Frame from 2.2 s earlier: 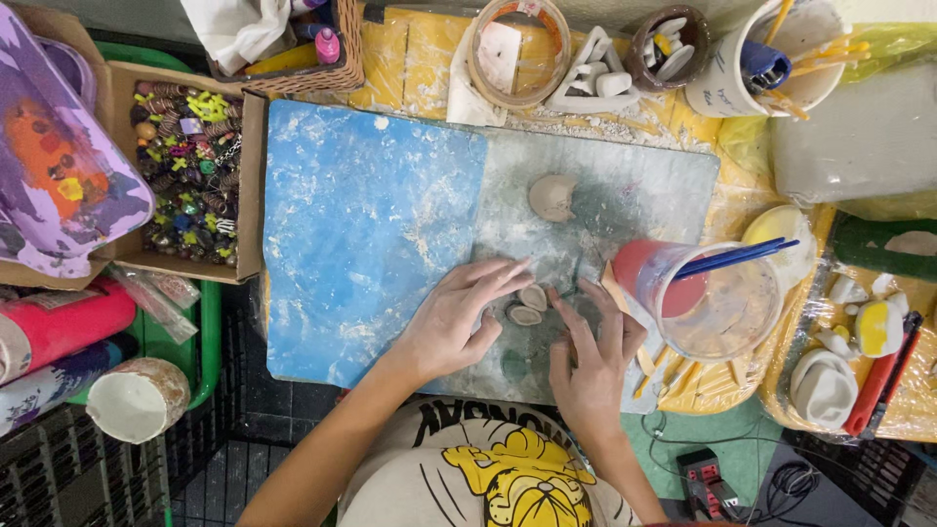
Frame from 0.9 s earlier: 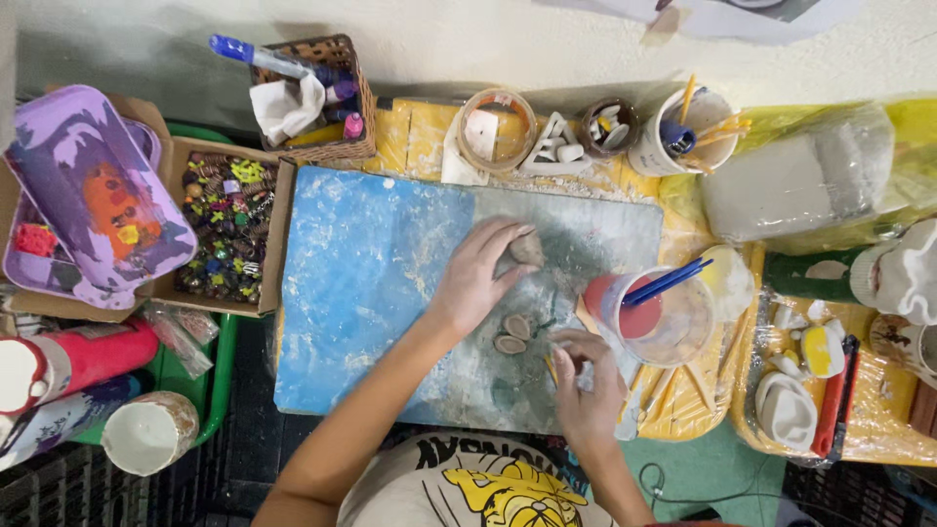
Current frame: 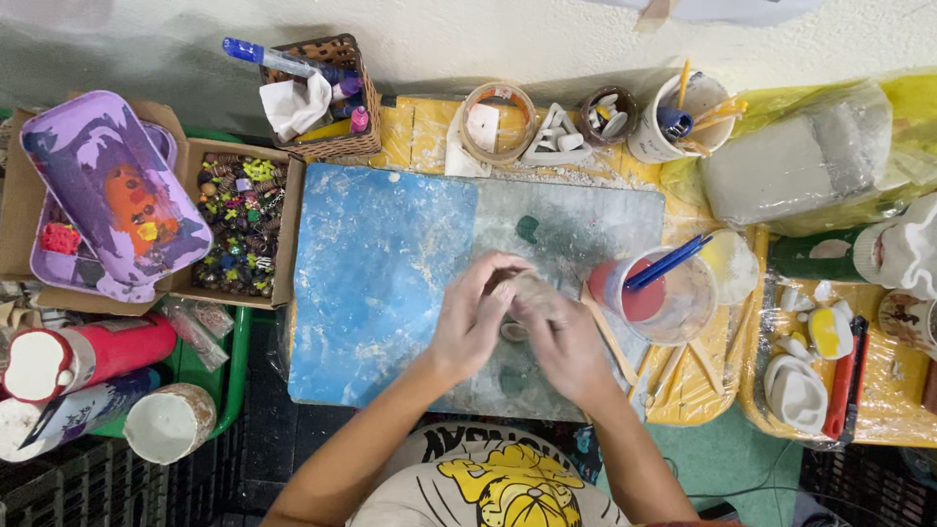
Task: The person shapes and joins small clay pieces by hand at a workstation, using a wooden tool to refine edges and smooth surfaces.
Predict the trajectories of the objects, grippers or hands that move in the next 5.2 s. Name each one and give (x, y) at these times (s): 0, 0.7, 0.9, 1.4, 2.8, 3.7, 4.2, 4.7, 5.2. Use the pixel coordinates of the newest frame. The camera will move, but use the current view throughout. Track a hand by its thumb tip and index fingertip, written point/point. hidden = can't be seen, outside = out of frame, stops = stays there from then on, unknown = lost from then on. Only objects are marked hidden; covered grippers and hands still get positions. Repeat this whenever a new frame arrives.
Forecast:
large gray clay lump: (527, 288) hidden hidden hidden (545, 228) (525, 226) stops
small clay ball: hidden hidden hidden hidden hidden hidden (471, 259) (479, 266) (475, 287)
left hand: (525, 291)/(540, 261) (525, 255)/(511, 249) (534, 265)/(539, 234) (519, 196)/(537, 187) (534, 201)/(548, 237) (519, 299)/(517, 310) (476, 255)/(482, 255) (489, 270)/(496, 221) (450, 259)/(491, 219)
right hand: (521, 304)/(515, 296) (524, 325)/(521, 310) (550, 274)/(544, 262) (531, 247)/(528, 205) (538, 279)/(562, 220) (519, 324)/(531, 318) (528, 230)/(530, 216) (546, 232)/(556, 207) (468, 253)/(482, 173)

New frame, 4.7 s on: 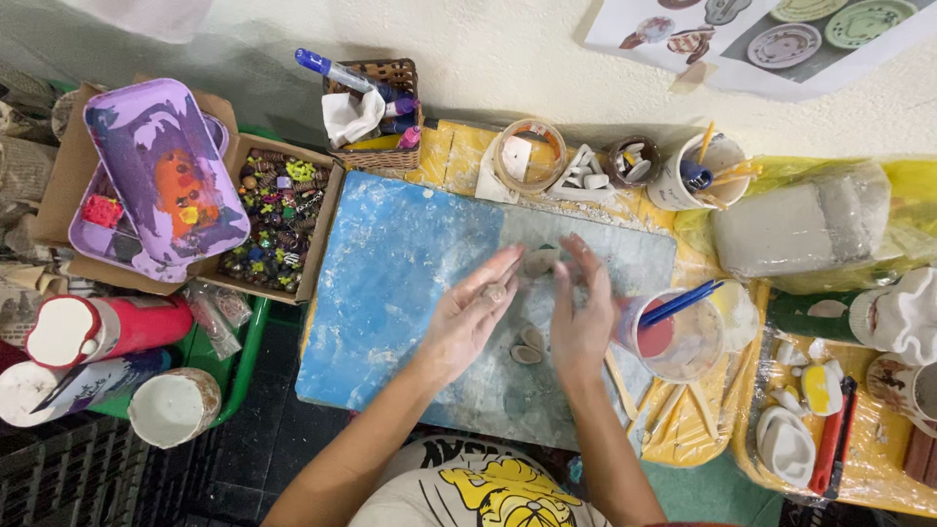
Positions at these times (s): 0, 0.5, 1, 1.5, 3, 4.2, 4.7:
small clay ball: (493, 294) (492, 313) (490, 341) (517, 349) hidden hidden hidden
left hand: (503, 299)/(514, 252) (471, 283)/(509, 250) (440, 318)/(468, 217) (448, 352)/(477, 243) (395, 303)/(442, 225) (390, 312)/(426, 254) (455, 326)/(473, 357)
right hand: (560, 268)/(572, 246) (492, 279)/(510, 207) (486, 341)/(529, 248) (525, 334)/(590, 247) (426, 322)/(529, 252) (429, 348)/(466, 253) (606, 355)/(620, 352)

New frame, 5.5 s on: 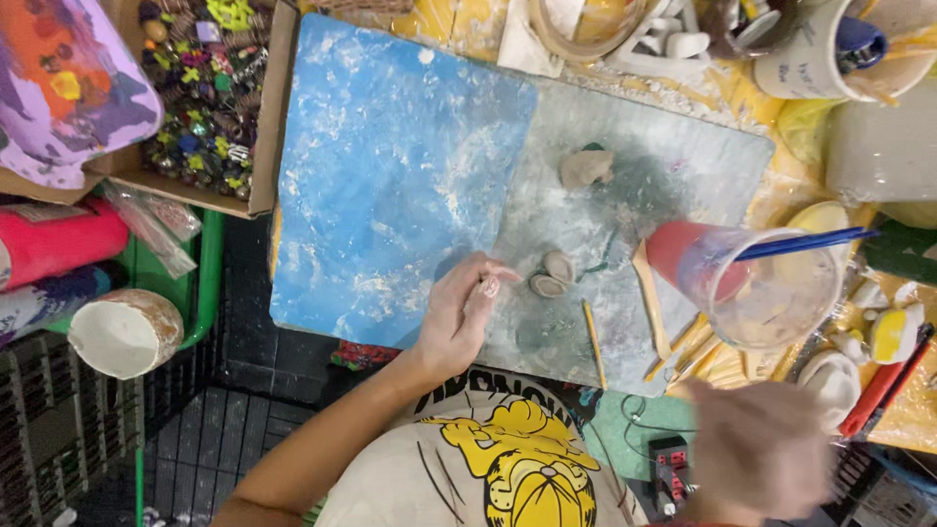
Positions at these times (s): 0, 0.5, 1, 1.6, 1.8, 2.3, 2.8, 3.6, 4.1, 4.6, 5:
left hand: (492, 283)/(512, 277) (493, 271)/(513, 262) (495, 269)/(514, 261) (502, 269)/(515, 259) (504, 267)/(516, 259) (506, 265)/(519, 260) (506, 264)/(515, 255) stops
right hand: (700, 374)/(718, 378) (552, 314)/(561, 298) (534, 325)/(547, 287) (554, 307)/(567, 289) (546, 305)/(560, 290) (541, 310)/(550, 290) (524, 322)/(546, 285) (522, 325)/(545, 284) (511, 315)/(530, 273) (533, 312)/(560, 269) (521, 312)/(549, 263)

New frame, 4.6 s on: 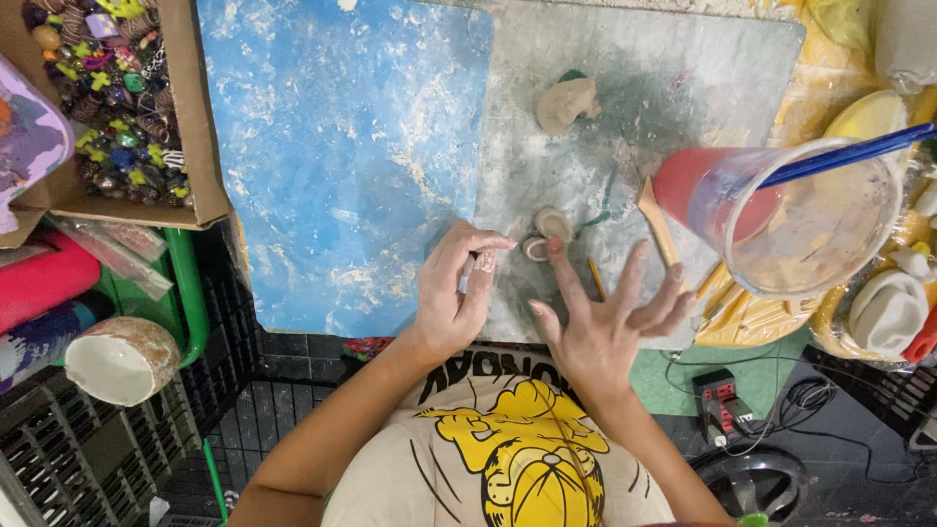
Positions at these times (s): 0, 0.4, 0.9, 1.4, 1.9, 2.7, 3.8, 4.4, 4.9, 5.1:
right hand: (534, 298)/(560, 248) (522, 300)/(547, 244) (512, 303)/(532, 253) (536, 309)/(557, 264) (530, 302)/(558, 242) (537, 305)/(563, 256) (523, 294)/(551, 246) (506, 303)/(528, 247) (510, 307)/(530, 254) (536, 314)/(561, 256)

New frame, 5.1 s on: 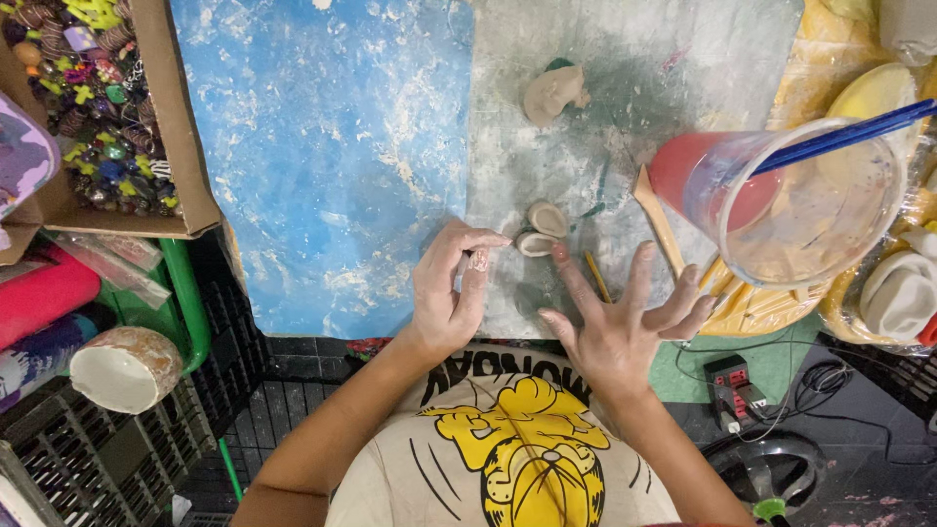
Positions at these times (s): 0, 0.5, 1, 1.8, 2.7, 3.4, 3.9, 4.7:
left hand: (480, 254)/(497, 238) (484, 251)/(497, 237) (479, 250)/(495, 237) (482, 248)/(497, 236) (483, 251)/(498, 236) (482, 251)/(497, 237) (483, 251)/(498, 236) (530, 273)/(521, 209)
right hand: (535, 311)/(560, 252) (530, 308)/(557, 257) (541, 305)/(565, 250) (502, 297)/(522, 240) (527, 312)/(554, 256) (528, 298)/(558, 242) (522, 309)/(539, 255) (577, 307)/(600, 304)

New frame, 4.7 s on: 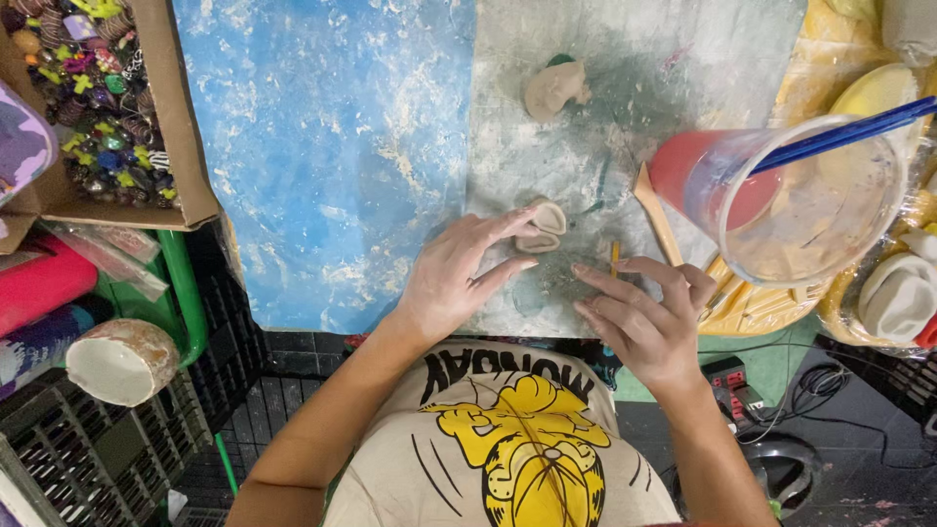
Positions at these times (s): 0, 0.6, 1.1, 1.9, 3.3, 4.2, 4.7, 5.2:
left hand: (532, 271)/(524, 206) (523, 266)/(525, 207) (523, 266)/(529, 206) (519, 271)/(528, 208) (488, 296)/(491, 220) (503, 299)/(505, 252) (501, 299)/(502, 238) (529, 275)/(517, 218)
right hand: (579, 306)/(602, 303) (545, 303)/(574, 290) (538, 304)/(570, 288) (536, 314)/(566, 304) (515, 257)/(516, 215) (527, 247)/(506, 234) (517, 247)/(501, 235) (572, 282)/(588, 268)

